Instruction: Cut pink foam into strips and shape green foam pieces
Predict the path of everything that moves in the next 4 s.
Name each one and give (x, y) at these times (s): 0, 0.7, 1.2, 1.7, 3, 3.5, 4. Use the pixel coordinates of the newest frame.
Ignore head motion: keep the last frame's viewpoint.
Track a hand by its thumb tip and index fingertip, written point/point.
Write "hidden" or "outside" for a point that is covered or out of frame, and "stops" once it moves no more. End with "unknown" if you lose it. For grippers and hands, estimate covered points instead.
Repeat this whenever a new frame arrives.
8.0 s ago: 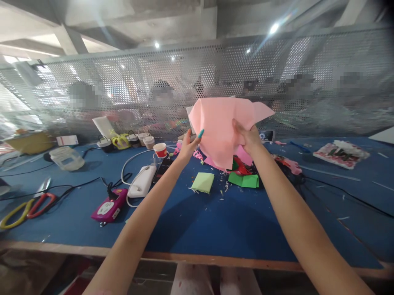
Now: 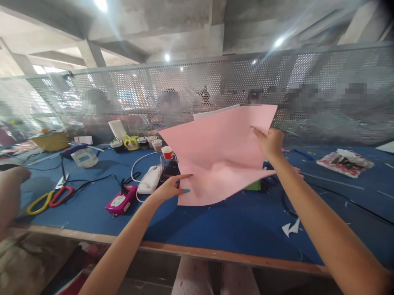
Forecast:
large pink foam sheet: (219, 154) (222, 171) (219, 155) (229, 145) (227, 156) (227, 161) (223, 160)
blue-handled scissors: (268, 177) (268, 177) (268, 177) hidden hidden hidden (224, 224)
right hand: (253, 130)/(257, 132) (235, 153)/(242, 142) (242, 170)/(238, 166) (267, 168)/(265, 168) unknown

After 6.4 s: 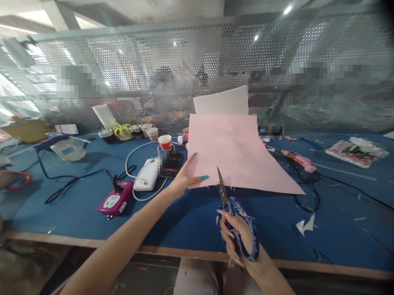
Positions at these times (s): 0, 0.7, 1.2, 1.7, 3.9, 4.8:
blue-handled scissors: (231, 213) (232, 213) (231, 211) (230, 216) (232, 215) (242, 214)
left hand: (205, 179)/(199, 154) (204, 178)/(199, 153) (205, 179)/(200, 153) (203, 176)/(196, 152) (202, 173)/(201, 156) (215, 181)/(211, 175)
right hand: (225, 208)/(225, 227) (234, 206)/(222, 221) (230, 206)/(224, 224) (233, 208)/(218, 224) (233, 209)/(222, 222) unknown

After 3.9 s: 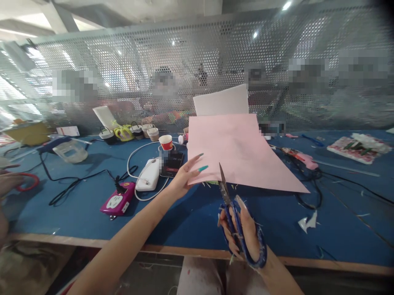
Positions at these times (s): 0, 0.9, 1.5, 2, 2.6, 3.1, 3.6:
blue-handled scissors: (234, 213) (244, 212) (251, 211) stops
left hand: (204, 172)/(202, 156) (217, 180)/(213, 174) (222, 187)/(237, 163) (223, 197)/(236, 166) (223, 193)/(232, 168) (224, 195)/(230, 164) (223, 187)/(229, 160)

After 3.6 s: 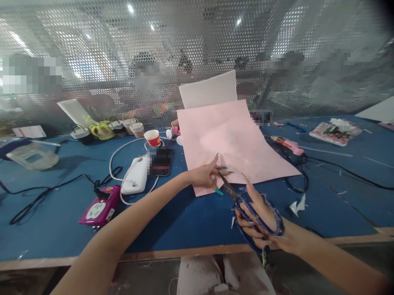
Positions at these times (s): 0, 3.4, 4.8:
large pink foam sheet: (225, 145) (222, 141) (219, 139)
blue-handled scissors: (246, 206) (232, 199) (230, 198)
left hand: (217, 182)/(221, 153) (198, 172)/(193, 144) (202, 169)/(192, 138)
right hand: (238, 193)/(241, 218) (219, 199)/(221, 206) (226, 194)/(214, 198)

